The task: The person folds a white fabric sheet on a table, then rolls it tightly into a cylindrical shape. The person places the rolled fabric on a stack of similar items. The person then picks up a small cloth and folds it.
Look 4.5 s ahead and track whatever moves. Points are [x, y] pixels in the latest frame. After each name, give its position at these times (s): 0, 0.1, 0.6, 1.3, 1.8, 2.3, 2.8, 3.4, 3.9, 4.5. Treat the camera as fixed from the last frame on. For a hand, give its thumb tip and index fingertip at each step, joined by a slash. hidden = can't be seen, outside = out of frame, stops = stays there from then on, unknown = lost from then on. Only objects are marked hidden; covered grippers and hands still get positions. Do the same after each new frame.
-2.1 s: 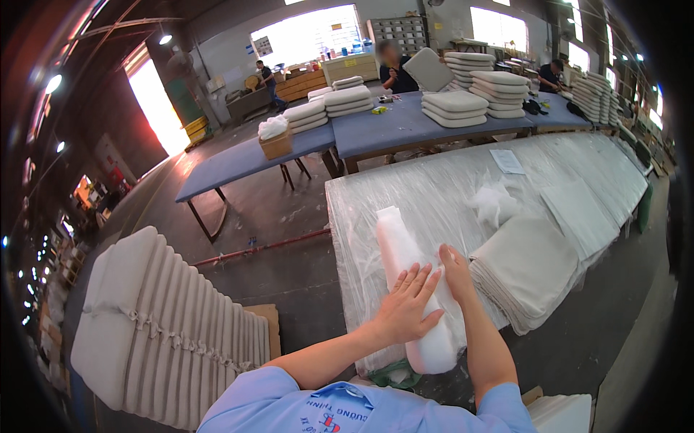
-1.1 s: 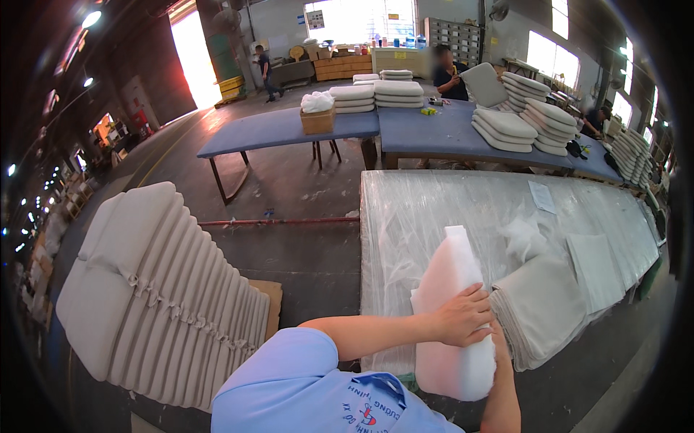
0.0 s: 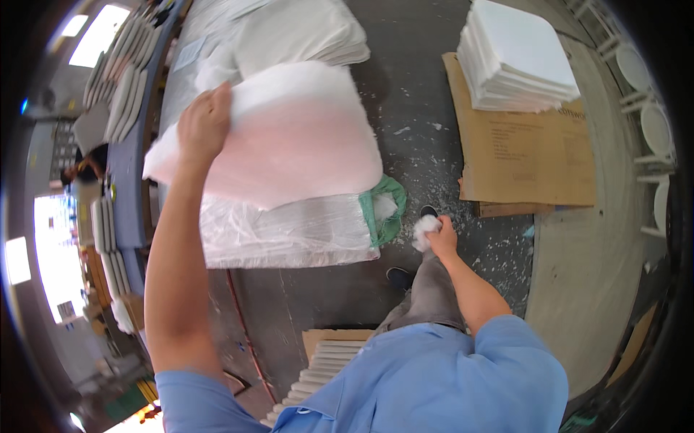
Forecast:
white batting-wrapped foam cushion: [276, 139] [280, 136] [273, 126] [273, 146] [271, 158] [236, 180] [217, 190] [214, 207] [243, 188] [253, 190]
wad of white fiber: [425, 231] [417, 217] hidden hidden hidden hidden hidden hidden hidden hidden
left hand: [224, 83]/[225, 97] [216, 84]/[216, 98] [220, 87]/[215, 115] [220, 116]/[219, 136] [216, 136]/[217, 151] [227, 150]/[226, 166] [236, 148]/[234, 156] [240, 179]/[235, 182] [179, 179]/[187, 187] [176, 178]/[183, 179]
right hand: [427, 230]/[437, 216] [419, 217]/[429, 206] [380, 238]/[374, 232] [425, 111]/[424, 110] unknown

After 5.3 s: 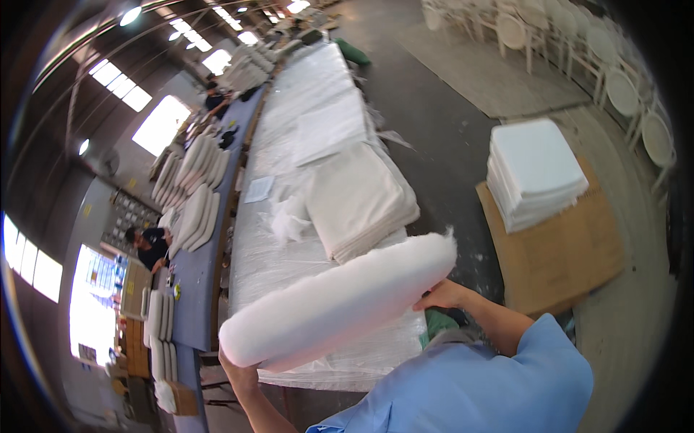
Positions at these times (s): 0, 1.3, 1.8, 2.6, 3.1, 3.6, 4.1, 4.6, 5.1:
white batting-wrapped foam cushion: [342, 303] [347, 358] [351, 355] [358, 341] [360, 320] [346, 329] [342, 340] stops
left hand: [262, 345]/[240, 327] [341, 346]/[334, 340] [331, 341]/[337, 346] [321, 357]/[314, 340] [321, 374]/[309, 359] [324, 377]/[303, 344] [316, 363]/[307, 341] [308, 343]/[317, 352] [301, 366]/[285, 359]
right hand: [415, 307]/[409, 277] [365, 299]/[357, 283] [342, 319]/[343, 318] [431, 324]/[424, 297] [408, 283]/[394, 264] [388, 269]/[375, 243] [324, 363]/[316, 349] [312, 350]/[317, 341] [305, 343]/[320, 335]

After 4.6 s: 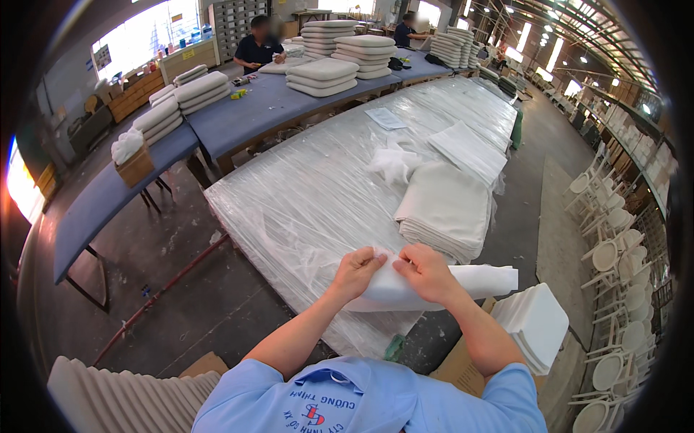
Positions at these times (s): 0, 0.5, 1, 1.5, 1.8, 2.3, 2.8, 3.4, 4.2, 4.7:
white batting-wrapped foam cushion: [425, 285] [422, 285] [412, 284] [414, 291] [415, 291] [430, 290] [438, 286] [434, 287] [442, 285] [439, 283]
left hand: [384, 256]/[377, 269] [363, 266]/[355, 246] [397, 302]/[394, 276] [407, 302]/[406, 277] [409, 299]/[406, 272] [416, 298]/[414, 271] [418, 290]/[414, 265] [413, 273]/[407, 273] [441, 286]/[427, 263] [440, 264]/[423, 273]
right hand: [396, 265]/[404, 264] [385, 254]/[397, 261] [372, 258]/[389, 256] [382, 276]/[389, 281] [391, 278]/[398, 277] [388, 273]/[388, 273] [438, 285]/[439, 275] [429, 276]/[434, 271] [480, 244]/[479, 238] [448, 268]/[454, 264]

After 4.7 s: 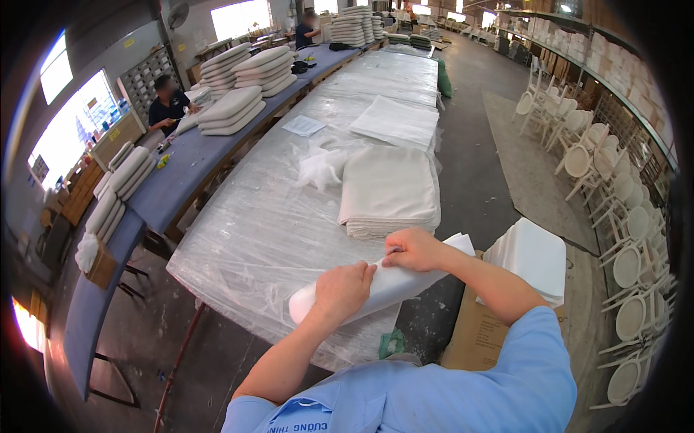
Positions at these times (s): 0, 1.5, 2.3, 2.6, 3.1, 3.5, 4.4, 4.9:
white batting-wrapped foam cushion: [382, 284] [384, 277] [388, 276] [380, 265] [376, 265] [376, 264] [379, 286] [391, 268]
left hand: [372, 267]/[361, 280] [402, 246]/[392, 257] [403, 248]/[390, 261] [384, 229]/[377, 230] [268, 251]/[279, 246] [420, 271]/[392, 249] [443, 282]/[413, 255] [440, 278]/[408, 237]
right hand: [386, 265]/[394, 257] [451, 211]/[458, 217] [431, 237]/[435, 237] [419, 225]/[423, 229] [423, 231]/[427, 239] [430, 256]/[430, 267] [410, 281]/[411, 292] [402, 254]/[404, 270]

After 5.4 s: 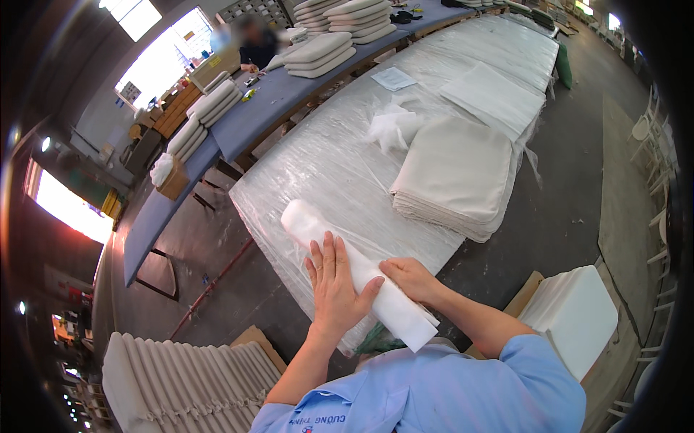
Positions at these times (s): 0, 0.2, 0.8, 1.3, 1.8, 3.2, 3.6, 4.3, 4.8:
white batting-wrapped foam cushion: [358, 276] [360, 273] [363, 274] [359, 272] [352, 273] [347, 291] [348, 293] [343, 300] [336, 294]
right hand: [382, 264]/[381, 280] [381, 259]/[380, 274] [367, 248]/[363, 264] [350, 245]/[353, 257] [365, 244]/[364, 252] [303, 224]/[306, 224] [293, 222]/[299, 226] [351, 283]/[353, 286] [379, 296]/[379, 293]

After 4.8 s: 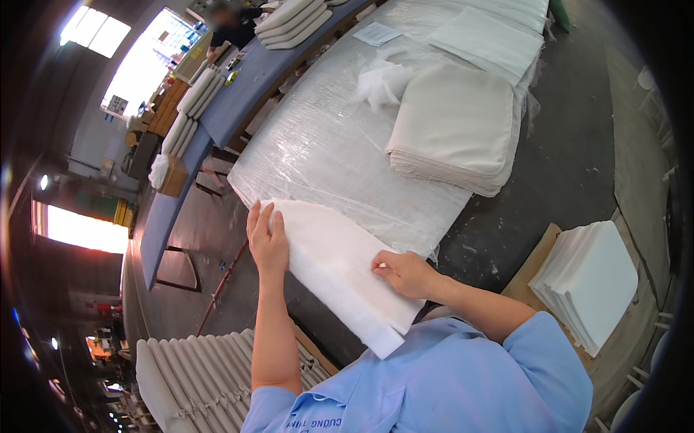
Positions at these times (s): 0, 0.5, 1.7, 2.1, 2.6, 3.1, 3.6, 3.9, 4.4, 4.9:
white batting-wrapped foam cushion: [336, 271] [358, 262] [433, 197] [365, 235] [357, 245] stops
left hand: [277, 214]/[272, 204] [291, 198]/[283, 191] [401, 270]/[410, 269] [351, 307]/[345, 310] [394, 339]/[404, 333] [397, 363]/[401, 357] [375, 431]/outside [393, 423]/[391, 426] [376, 392]/[373, 390] [355, 360]/[351, 355]
right hand: [375, 272]/[376, 269] [380, 237]/[382, 238] [460, 143]/[465, 154] [423, 167]/[431, 178] [382, 348]/[377, 335] [408, 348]/[404, 344] [396, 321]/[397, 314] [396, 320]/[394, 313] [412, 313]/[414, 309] [483, 213]/[482, 218]

